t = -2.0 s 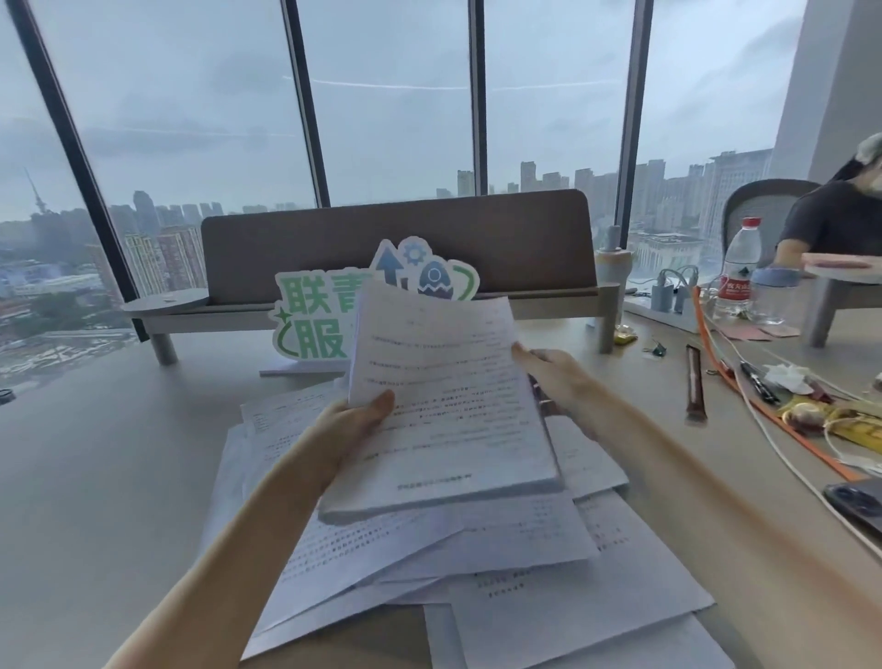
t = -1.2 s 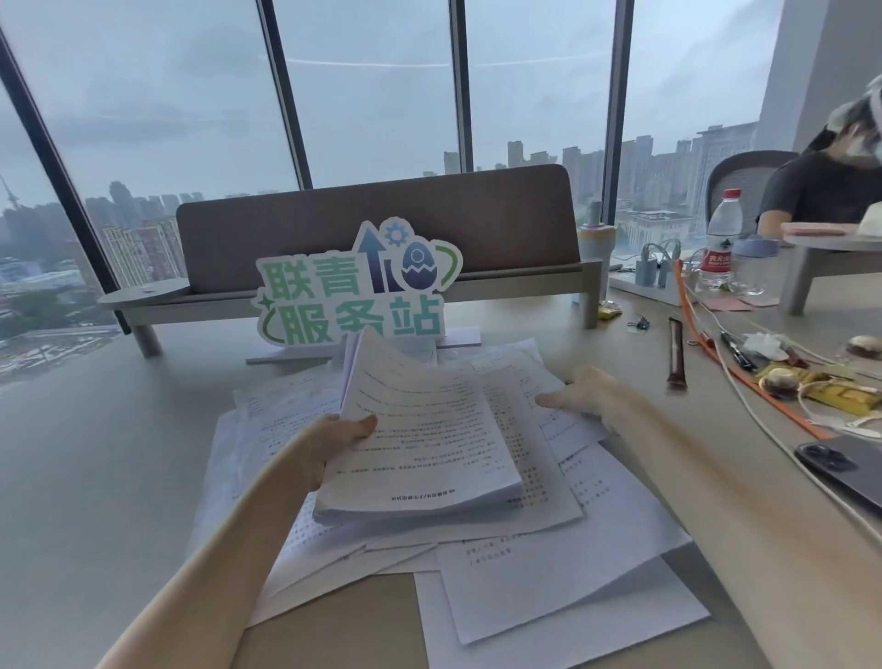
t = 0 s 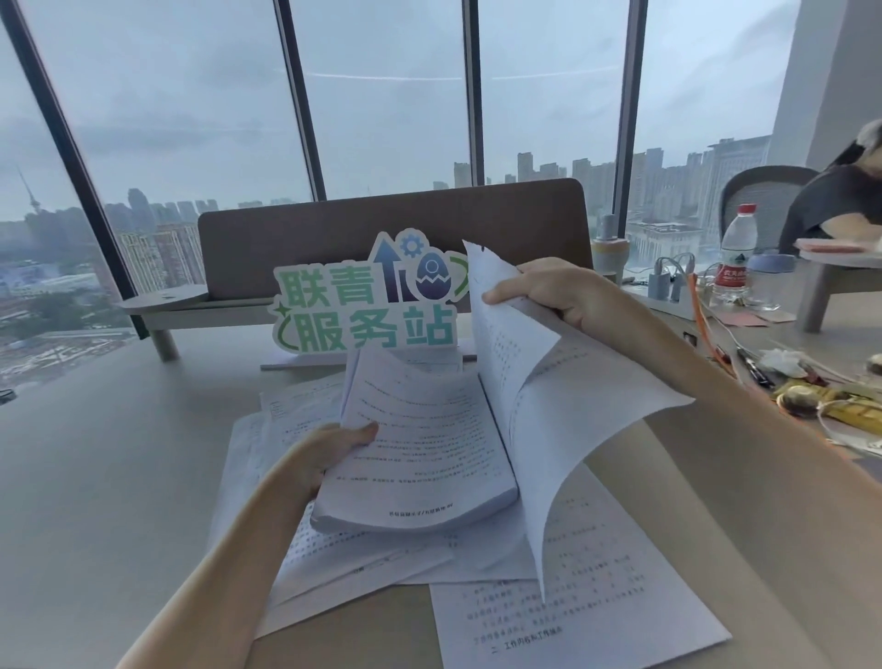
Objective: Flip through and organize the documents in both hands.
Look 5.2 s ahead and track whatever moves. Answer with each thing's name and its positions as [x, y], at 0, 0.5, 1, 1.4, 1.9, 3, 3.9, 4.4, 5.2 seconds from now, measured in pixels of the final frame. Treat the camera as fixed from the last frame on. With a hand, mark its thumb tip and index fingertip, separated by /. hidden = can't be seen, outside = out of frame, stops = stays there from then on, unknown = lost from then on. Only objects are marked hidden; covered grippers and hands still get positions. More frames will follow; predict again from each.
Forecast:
thick stack of printed documents: [418, 448] [393, 447] [407, 419] [426, 429] [433, 436] [437, 410] [442, 417] [448, 448] [431, 301]
bunch of loose printed sheets: [558, 386] [530, 339] [483, 424] [474, 438] [473, 421] [484, 416] hidden hidden hidden
left hand: [381, 430]/[380, 438] [383, 424]/[369, 439] [356, 390]/[375, 411] [380, 403]/[379, 419] [406, 448]/[400, 438] [348, 379]/[357, 393] [387, 391]/[390, 400] [399, 419]/[403, 431] [380, 341]/[383, 329]
right hand: [482, 305]/[488, 304] [499, 190]/[494, 192] [526, 372]/[525, 369] [509, 404]/[511, 397] [529, 396]/[532, 386] [537, 407]/[525, 405] [496, 397]/[490, 392] [489, 403]/[486, 410] [511, 321]/[508, 305]

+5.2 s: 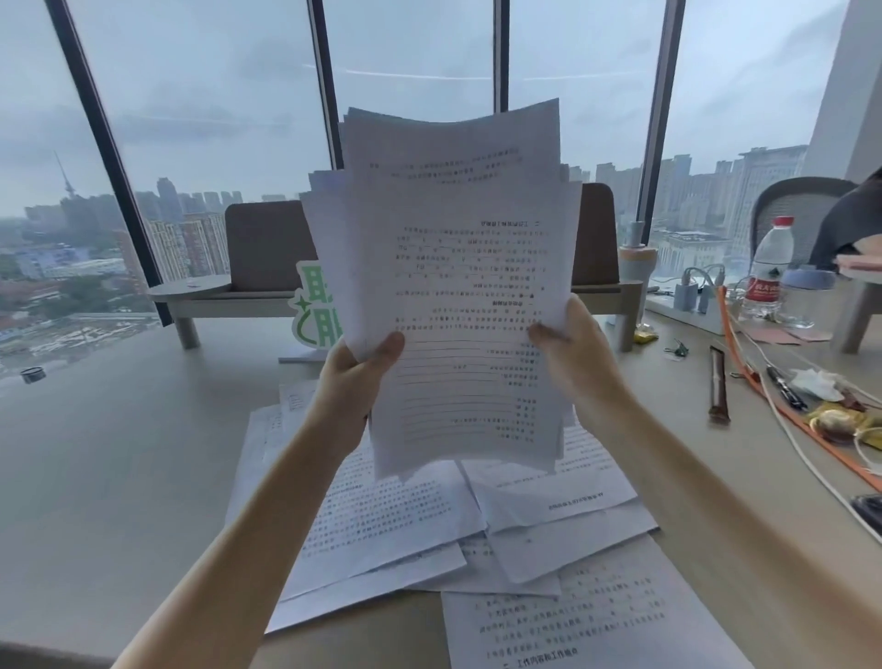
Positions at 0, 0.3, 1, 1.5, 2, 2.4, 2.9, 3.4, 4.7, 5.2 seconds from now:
thick stack of printed documents: [455, 303] [458, 326] [470, 342] [468, 347] [468, 352] [478, 348] [473, 362] [392, 443] [402, 447] [400, 446]
bunch of loose printed sheets: [565, 510] [565, 510] [565, 510] [565, 510] [565, 510] [565, 510] [565, 510] [558, 480] [566, 482] [578, 505]
left hand: [402, 341]/[405, 330] [398, 350]/[412, 343] [359, 311]/[412, 307] [424, 357]/[427, 351] [420, 352]/[422, 341] [432, 344]/[430, 377] [419, 353]/[422, 375] [357, 426]/[352, 442] [369, 428]/[362, 442] [369, 429]/[362, 442]
right hand: [536, 328]/[533, 311] [536, 333]/[532, 335] [541, 254]/[544, 247] [525, 268]/[586, 191] [534, 241]/[519, 199] [506, 334]/[507, 340] [504, 347]/[501, 350] [554, 434]/[573, 415] [575, 439]/[590, 451] [544, 431]/[550, 427]

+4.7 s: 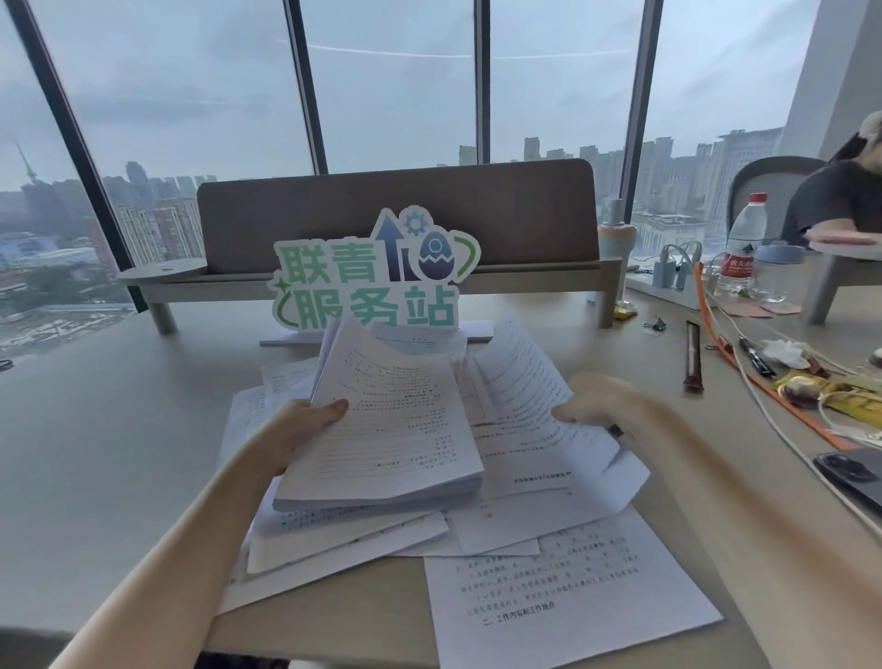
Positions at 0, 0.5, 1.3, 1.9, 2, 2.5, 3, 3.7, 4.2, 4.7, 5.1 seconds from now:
thick stack of printed documents: [386, 425] [384, 423] [366, 424] [355, 428] [356, 427] [355, 424] [371, 429] [385, 415] [432, 383] [456, 370] [474, 261]
bunch of loose printed sheets: [544, 448] [555, 467] [500, 407] [462, 424] [462, 423] [443, 426] [493, 380] [460, 313] [458, 370] [466, 354] hidden
left hand: [352, 406]/[346, 421] [352, 407]/[346, 421] [354, 408]/[346, 423] [355, 407]/[350, 423] [356, 407]/[349, 423] [356, 408]/[350, 427] [359, 409]/[351, 425] [355, 360]/[358, 387] [393, 348]/[395, 375] [409, 372]/[413, 366] [413, 311]/[419, 293]
right hand: [556, 411]/[569, 422] [525, 403]/[531, 399] [527, 377]/[533, 379] [510, 384]/[513, 387] [508, 382]/[512, 382] [493, 385]/[498, 376] [523, 297]/[529, 304] [517, 297]/[517, 285] [508, 363]/[504, 356] [507, 349]/[511, 323] [541, 275]/[547, 237]

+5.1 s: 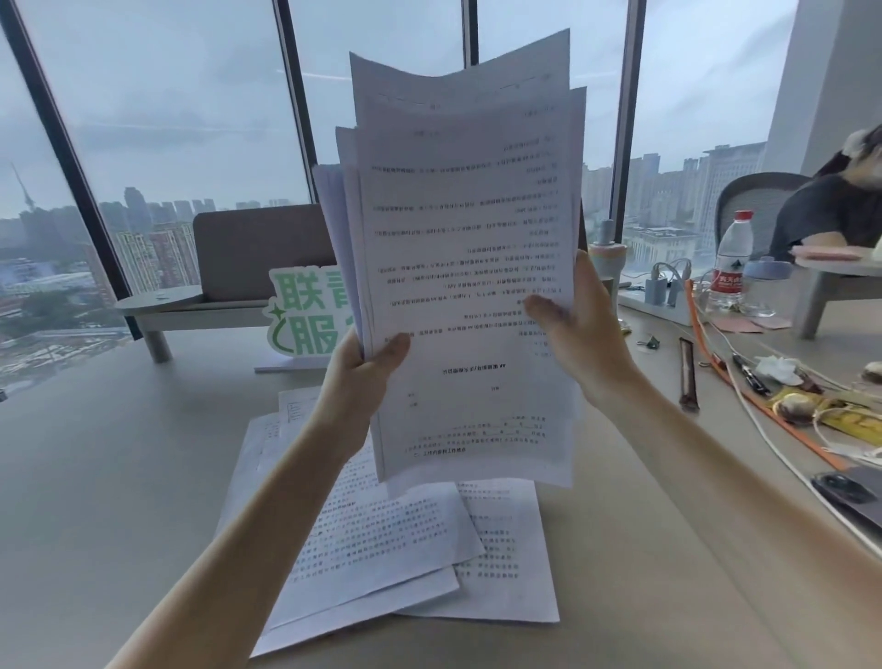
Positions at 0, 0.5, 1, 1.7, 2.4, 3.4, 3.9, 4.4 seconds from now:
thick stack of printed documents: [466, 290] [461, 320] [462, 343] [460, 343] [464, 351] [466, 354] [424, 399] [314, 451]
left hand: [406, 340]/[412, 323] [365, 330]/[410, 321] [348, 317]/[396, 313] [402, 344]/[406, 332] [402, 347]/[412, 336] [422, 365]/[425, 361] [378, 375]/[384, 394] [274, 439]/[270, 463]
right hand: [532, 303]/[537, 265] [521, 320]/[531, 287] [518, 276]/[576, 199] [508, 227]/[508, 171] [508, 239]/[496, 208] [500, 330]/[509, 319] [476, 329]/[474, 371] [517, 412]/[523, 419]

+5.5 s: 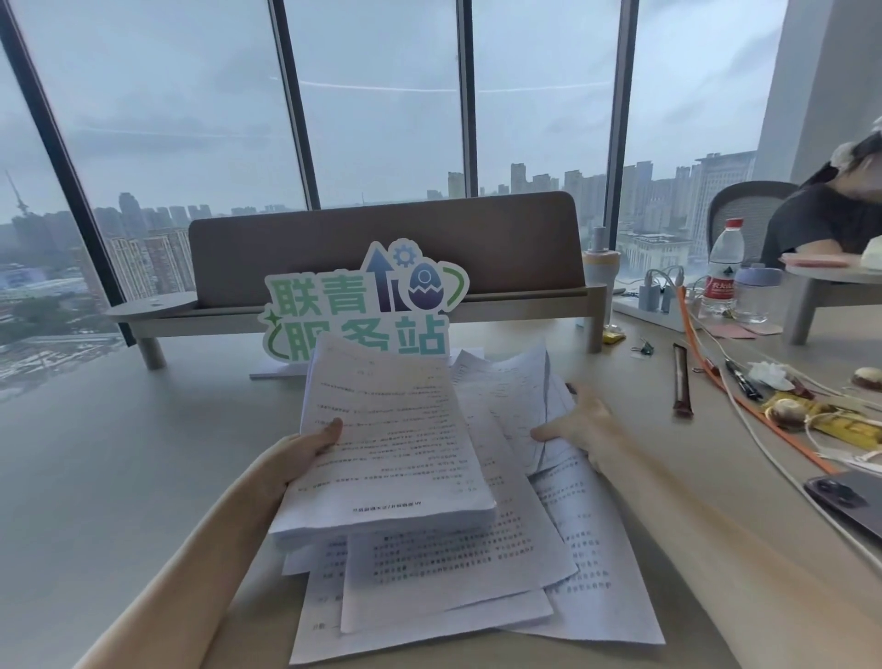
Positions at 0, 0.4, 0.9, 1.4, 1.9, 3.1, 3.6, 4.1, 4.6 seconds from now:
thick stack of printed documents: [386, 441] [391, 449] [428, 449] [427, 465] [402, 458] [429, 440] [439, 440] [444, 440] [439, 432]
bunch of printed forms and text pages: [544, 462] [531, 450] [545, 444] [543, 364] [462, 424] [443, 429] [440, 428] hidden hidden
left hand: [347, 421]/[349, 443] [352, 426]/[350, 451] [387, 426]/[391, 442] [387, 438]/[387, 457] [364, 398]/[385, 412] [364, 417]/[376, 433] [364, 403]/[384, 427] [349, 384]/[375, 412] [389, 424]/[399, 419]
right hand: [526, 442]/[561, 397] [532, 426]/[545, 419] [539, 430]/[556, 429] [492, 297]/[503, 306] [526, 390]/[525, 383] [510, 425]/[517, 458] [509, 401]/[502, 426] [506, 409]/[489, 403] [492, 401]/[482, 375]

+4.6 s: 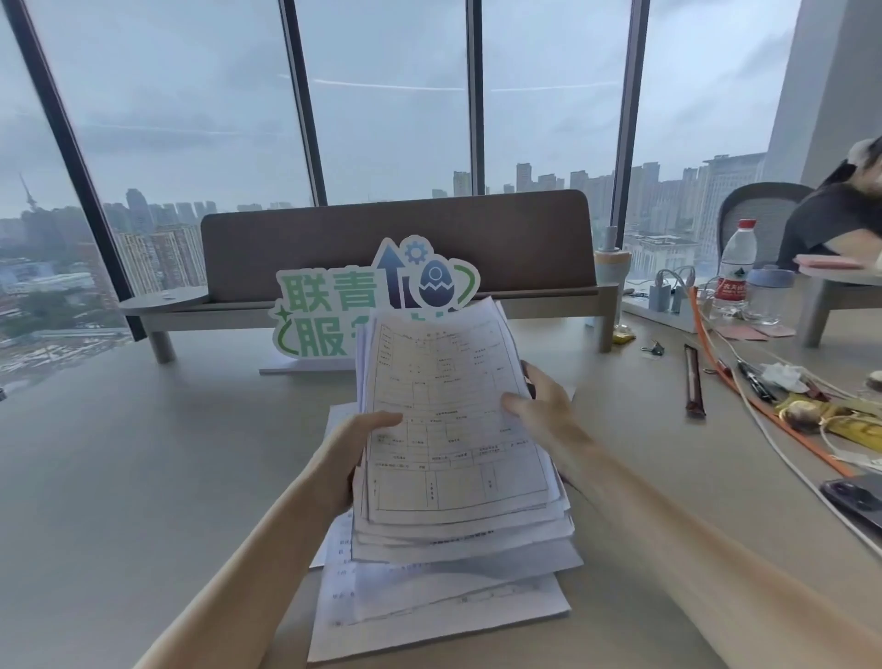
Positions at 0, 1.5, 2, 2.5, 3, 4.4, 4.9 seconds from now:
thick stack of printed documents: [452, 428] [438, 367] [390, 411] [400, 447] [389, 419] [406, 436] [408, 437]
small pile of printed sheets: [448, 586] [448, 586] [448, 586] [487, 509] [501, 492] [472, 519] [476, 521]
left hand: [403, 419]/[412, 414] [391, 372]/[401, 370] [350, 386]/[351, 419] [359, 422]/[358, 445] [349, 394]/[350, 423] [356, 414]/[363, 436] [357, 413]/[367, 431]
right hand: [505, 398]/[496, 372] [472, 345]/[476, 338] [497, 361]/[510, 396] [518, 420]/[535, 405] [549, 419]/[570, 406] [502, 445]/[533, 403] [505, 459]/[509, 441]

